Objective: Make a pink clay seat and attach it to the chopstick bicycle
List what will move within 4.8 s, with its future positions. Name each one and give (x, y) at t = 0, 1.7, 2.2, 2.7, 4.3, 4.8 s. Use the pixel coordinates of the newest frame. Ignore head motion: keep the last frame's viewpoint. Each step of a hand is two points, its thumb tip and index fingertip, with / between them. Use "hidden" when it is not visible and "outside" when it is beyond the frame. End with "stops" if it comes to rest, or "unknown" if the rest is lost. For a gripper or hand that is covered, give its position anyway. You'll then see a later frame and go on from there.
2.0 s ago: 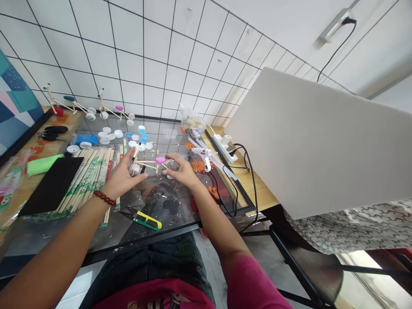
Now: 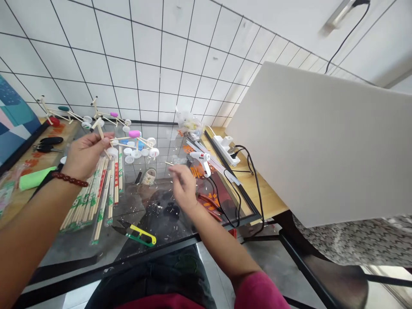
chopstick bicycle with pink clay seat: (127, 142) hidden (146, 119) (146, 118) (149, 119) (149, 119)

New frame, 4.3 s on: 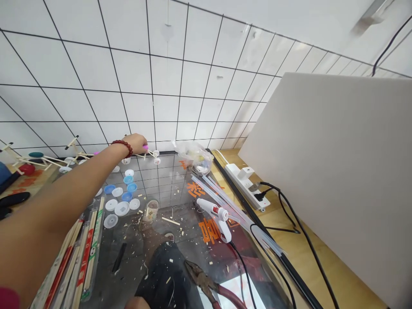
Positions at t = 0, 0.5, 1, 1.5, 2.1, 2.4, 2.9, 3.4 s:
left hand: (147, 152)/(144, 151) (147, 151)/(144, 151) (154, 144)/(155, 128) (126, 240)/(133, 217) outside outside outside/(119, 296) outside

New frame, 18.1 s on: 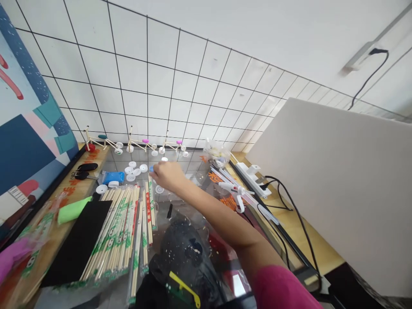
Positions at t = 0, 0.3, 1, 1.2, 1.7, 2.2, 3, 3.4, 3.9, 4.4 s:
small black strip: (170, 210) (170, 210) (170, 210) (170, 210) (173, 208) (188, 216) (198, 219) (193, 222) (167, 208) (181, 211)
yellow and green thread snips: (182, 290) (182, 290) (182, 290) (182, 290) (182, 290) (182, 290) (182, 290) (182, 290) (183, 257) (198, 208)
right hand: (152, 174)/(157, 175) (170, 249)/(181, 245) (190, 230)/(187, 226) (186, 229)/(185, 226) (200, 215)/(198, 214) (198, 224)/(196, 215) (204, 217)/(203, 217) (196, 234)/(197, 233) (189, 266)/(188, 261) (201, 216)/(193, 209)

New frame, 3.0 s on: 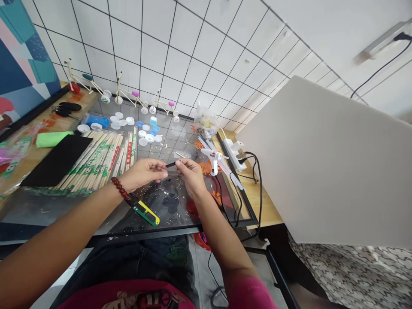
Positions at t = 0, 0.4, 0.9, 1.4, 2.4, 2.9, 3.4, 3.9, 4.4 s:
small black strip: (171, 165) (165, 164) (144, 150) (156, 154) (160, 162) stops
yellow and green thread snips: (145, 212) (145, 212) (153, 192) (173, 158) (169, 165) stops
left hand: (170, 175)/(168, 169) (162, 160)/(158, 161) (146, 145)/(147, 142) (162, 156)/(160, 154) (165, 163)/(163, 161) stops
right hand: (175, 162)/(176, 165) (165, 172)/(167, 175) (156, 198)/(157, 196) (174, 163)/(169, 159) (170, 169)/(167, 164) stops

